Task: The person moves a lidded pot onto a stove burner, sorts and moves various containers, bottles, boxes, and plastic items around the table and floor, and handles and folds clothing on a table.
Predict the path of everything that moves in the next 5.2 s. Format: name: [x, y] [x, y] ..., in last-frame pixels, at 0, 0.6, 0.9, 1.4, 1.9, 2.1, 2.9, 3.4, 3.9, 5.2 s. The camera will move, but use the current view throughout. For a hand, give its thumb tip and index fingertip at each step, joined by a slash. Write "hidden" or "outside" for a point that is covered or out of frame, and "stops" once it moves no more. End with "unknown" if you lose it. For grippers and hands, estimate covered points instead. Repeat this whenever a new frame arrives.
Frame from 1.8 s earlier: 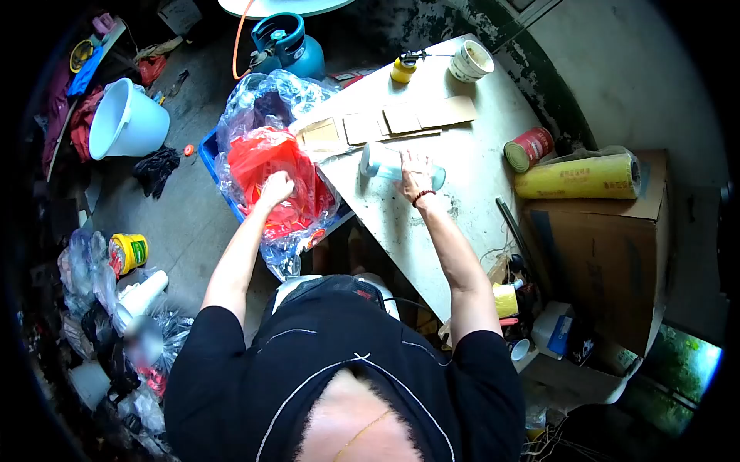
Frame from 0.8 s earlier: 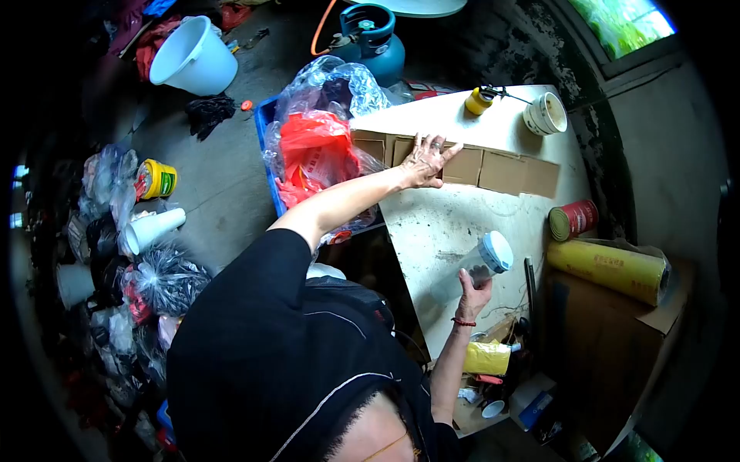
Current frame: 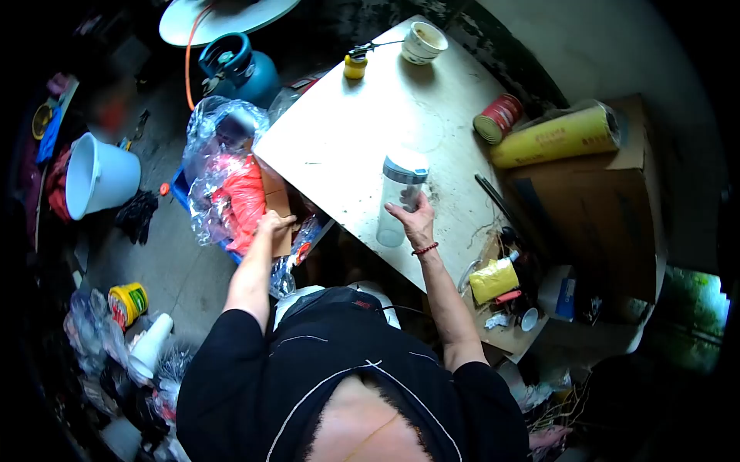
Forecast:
clear plastic bottle with pale blue lid: [400, 196] [341, 189] [308, 204] [300, 205] [325, 195] [335, 187] [315, 199] [341, 191] [358, 198] [348, 119]
flattened cardboard strips: [274, 202] [288, 193] stops
red tin can: [498, 118] [498, 118] [502, 114] [501, 115] [481, 122] [476, 121] [467, 131] [449, 155] [444, 162] [442, 162]
round tan can lid: hidden hidden hidden hidden [494, 100] [491, 97] [476, 103] [466, 138] [464, 156] [459, 155]
left hand: [292, 219]/[269, 215] [343, 180]/[333, 172] [313, 201]/[296, 186] [306, 208]/[287, 196] [327, 197]/[311, 182] [338, 190]/[319, 173] [322, 201]/[304, 187] [347, 198]/[329, 179] [366, 193]/[345, 174] [362, 138]/[329, 108]
right hand: [390, 206]/[405, 193] [404, 165]/[426, 150] [478, 121]/[513, 124] [486, 114]/[513, 125] [468, 135]/[498, 132] [462, 133]/[493, 130] [464, 125]/[491, 127] [439, 154]/[477, 144] [443, 183]/[472, 173] [474, 123]/[473, 134]

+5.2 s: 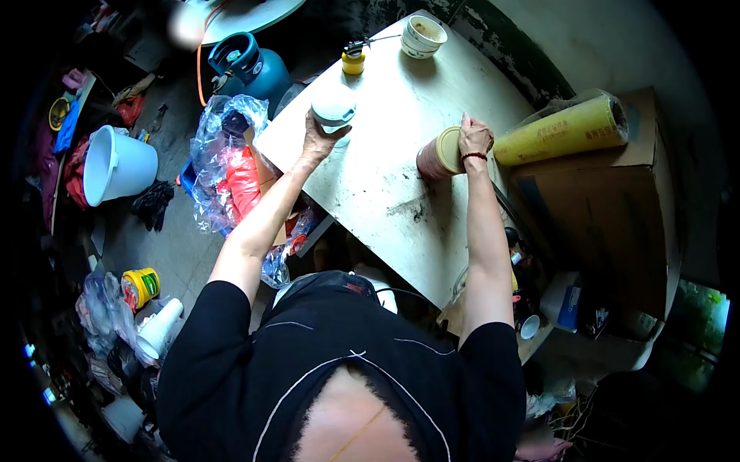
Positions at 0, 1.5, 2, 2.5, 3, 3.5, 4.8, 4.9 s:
red tin can: [439, 157] [448, 150] [456, 152] [452, 155] [444, 157] [447, 157] [461, 90] [465, 75]
round tan can lid: [452, 149] [462, 157] [483, 176] [487, 185] [454, 149] [456, 149] [472, 74] [478, 58]
left hand: [350, 131]/[319, 104] [449, 150]/[440, 143] [456, 164]/[459, 148] [456, 155]/[457, 153] [455, 136]/[446, 129] [447, 131]/[448, 123] [315, 175]/[301, 159] [315, 167]/[297, 149]
right hand: [466, 115]/[467, 127] [487, 138]/[483, 151] [509, 171]/[499, 168] [514, 181]/[501, 174] [473, 136]/[472, 140] [477, 138]/[476, 136] [457, 93]/[473, 65] [462, 72]/[480, 48]

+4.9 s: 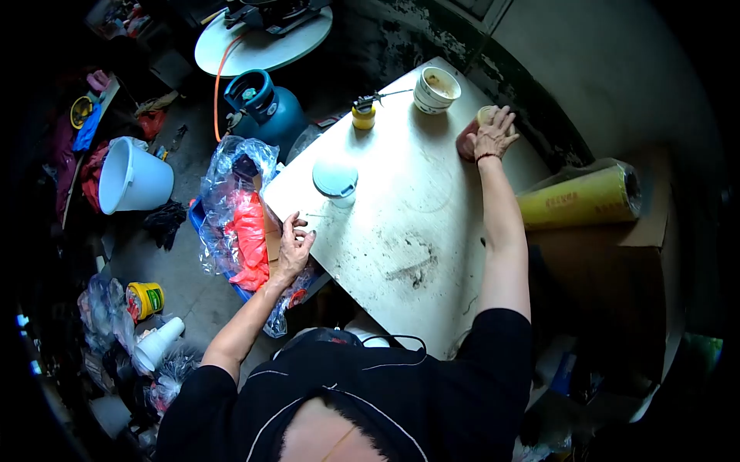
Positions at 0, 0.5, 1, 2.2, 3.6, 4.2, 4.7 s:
clear plastic bottle with pale blue lid: [336, 181] [336, 181] [416, 157] [451, 112] [467, 114] stops
red tin can: [476, 135] [490, 125] stops
yellow roll of cling film: [578, 196] [578, 196] [568, 202] [552, 124] [553, 124] [566, 164] [566, 164]
small yellow oil can: [363, 115] [363, 115] [363, 115] [363, 115] [420, 116] [427, 119] [427, 119]
left hand: [314, 234]/[299, 213] [367, 178]/[353, 166] [403, 181]/[403, 152] [453, 139]/[439, 111] [425, 127]/[412, 107] [340, 181]/[331, 159] [295, 219]/[294, 210]
right hand: [472, 134]/[492, 108] [458, 202]/[477, 186] [609, 189]/[630, 193] [582, 83]/[596, 84] [584, 87]/[596, 84] [584, 157]/[593, 154] [457, 355]/[465, 353]

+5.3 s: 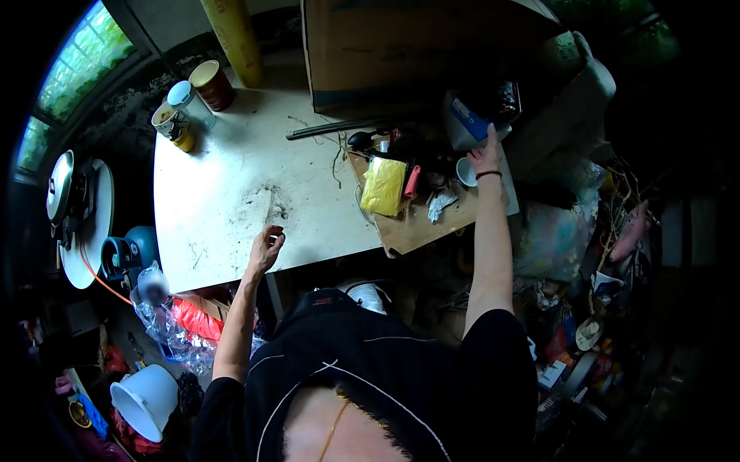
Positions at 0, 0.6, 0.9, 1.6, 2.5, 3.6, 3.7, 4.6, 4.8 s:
small blue box: [471, 120] [471, 119] [426, 128] [381, 116] stops
wooden board: [419, 206] [419, 206] [419, 206] [436, 208] [423, 202] stops
open cardboard box with dry twigs: hidden hidden hidden hidden [443, 324] [443, 324] [443, 324] [433, 304] [430, 299]
left hand: [282, 236]/[281, 230] [263, 251]/[260, 247] [267, 247]/[266, 243] [262, 257]/[262, 252] [311, 250]/[311, 243] [378, 360]/[379, 351] [361, 356]/[359, 347] [295, 363]/[292, 357] [299, 364]/[295, 360]
right hand: [485, 129]/[484, 138] [488, 118]/[486, 119] [440, 134]/[438, 136] [425, 228]/[429, 227] [430, 287]/[428, 286] [431, 378]/[424, 377] [428, 368]/[420, 369] [414, 326]/[417, 325] [416, 319]/[420, 318]

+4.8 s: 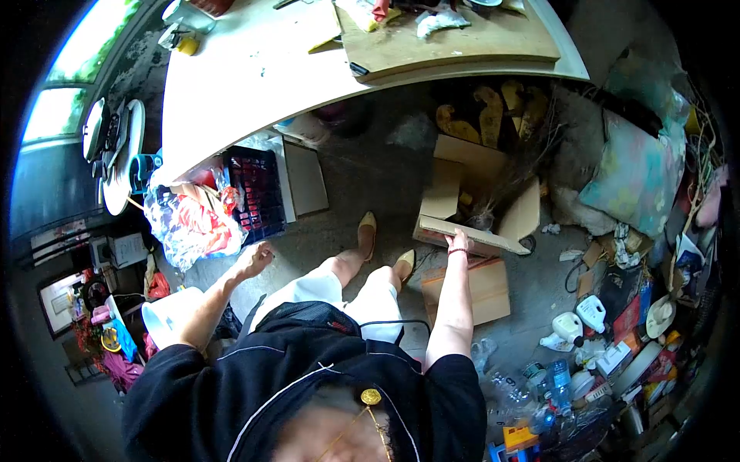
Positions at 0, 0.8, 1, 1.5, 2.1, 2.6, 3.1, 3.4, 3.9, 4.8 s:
open cardboard box with dry twigs: [478, 202] [413, 145] [388, 179] stops
left hand: [271, 257]/[270, 252] [260, 276]/[260, 271] [264, 288]/[264, 284] [271, 327]/[271, 320] [250, 337]/[250, 331] [223, 325]/[224, 321] [258, 334]/[260, 333] [260, 317]/[262, 317] [263, 280]/[267, 281] [212, 249]/[211, 250]
right hand: [455, 228]/[463, 230] [393, 172]/[395, 172] [397, 202]/[397, 202] [426, 216]/[424, 217] [358, 214]/[358, 219] [279, 186]/[289, 174] [278, 137]/[287, 125] [288, 134]/[297, 126] [299, 142]/[310, 136] [289, 154]/[296, 160]

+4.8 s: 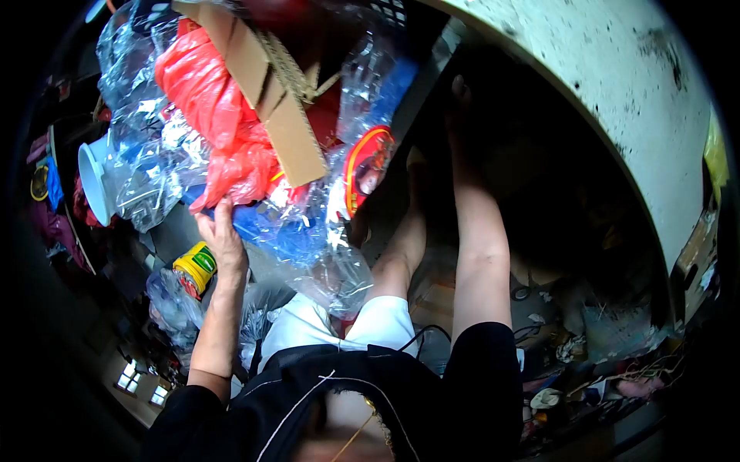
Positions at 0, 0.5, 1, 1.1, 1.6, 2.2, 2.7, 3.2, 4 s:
blue crate of plastic bags: [260, 139] [260, 139] [260, 139] [260, 139] [260, 139] [247, 123] [259, 127] [257, 117] [204, 140]
white thermos with blue cap: [467, 29] [467, 29] hidden hidden hidden hidden [476, 94] [528, 172] hidden
left hand: [222, 199]/[216, 190] [222, 212]/[220, 200] [228, 211]/[221, 203] [228, 212]/[221, 202] [228, 212]/[221, 201] [230, 213]/[225, 207] [212, 229]/[203, 213] [204, 231]/[196, 214] [169, 272]/[135, 239]
right hand: [458, 78]/[450, 87] [496, 50]/[497, 52] [497, 26]/[502, 30] [497, 27]/[502, 32] [493, 30]/[498, 33] [508, 65]/[513, 66] [510, 109]/[514, 107] [553, 221]/[551, 209] unknown

